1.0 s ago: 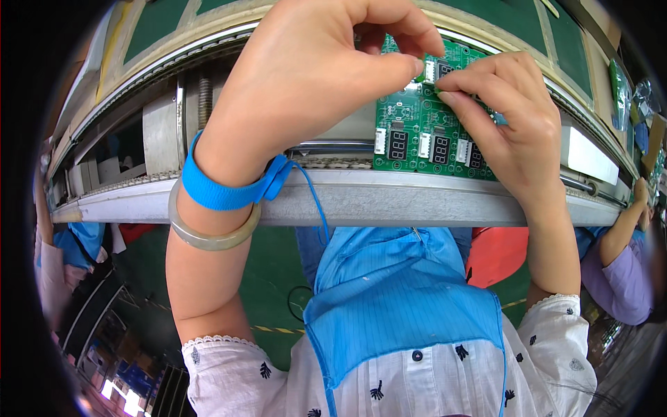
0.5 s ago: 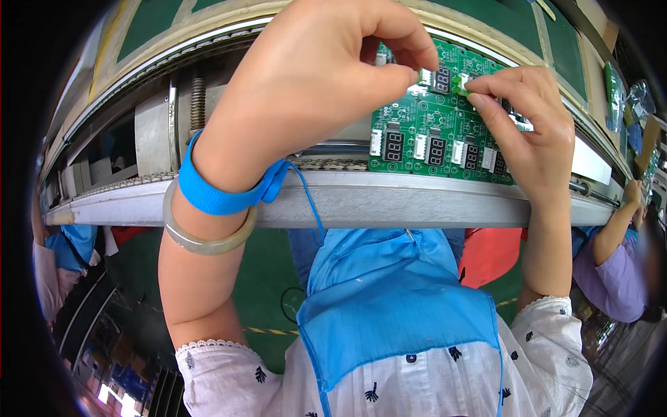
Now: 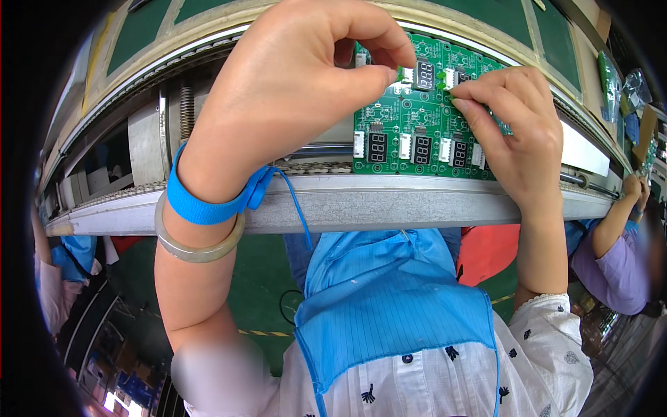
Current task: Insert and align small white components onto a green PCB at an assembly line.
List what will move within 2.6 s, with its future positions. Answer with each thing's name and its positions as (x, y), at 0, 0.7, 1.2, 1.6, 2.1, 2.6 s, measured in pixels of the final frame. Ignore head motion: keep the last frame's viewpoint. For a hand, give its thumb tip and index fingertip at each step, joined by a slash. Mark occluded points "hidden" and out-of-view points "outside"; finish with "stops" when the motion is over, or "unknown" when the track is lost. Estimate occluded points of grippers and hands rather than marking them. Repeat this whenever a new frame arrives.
small green LED: (399, 75) (389, 78) hidden hidden hidden (414, 76)
small green LED: (448, 95) (436, 94) (444, 99) (464, 97) (467, 97) (452, 91)
left hand: (392, 69)/(395, 61) (366, 78)/(378, 60) (371, 89)/(391, 80) (374, 90)/(398, 89) (366, 89)/(398, 88) outside
right hand: (464, 103)/(466, 94) (456, 108)/(457, 96) (467, 103)/(476, 92) (485, 116)/(497, 110) (495, 116)/(506, 111) (543, 34)/(537, 27)

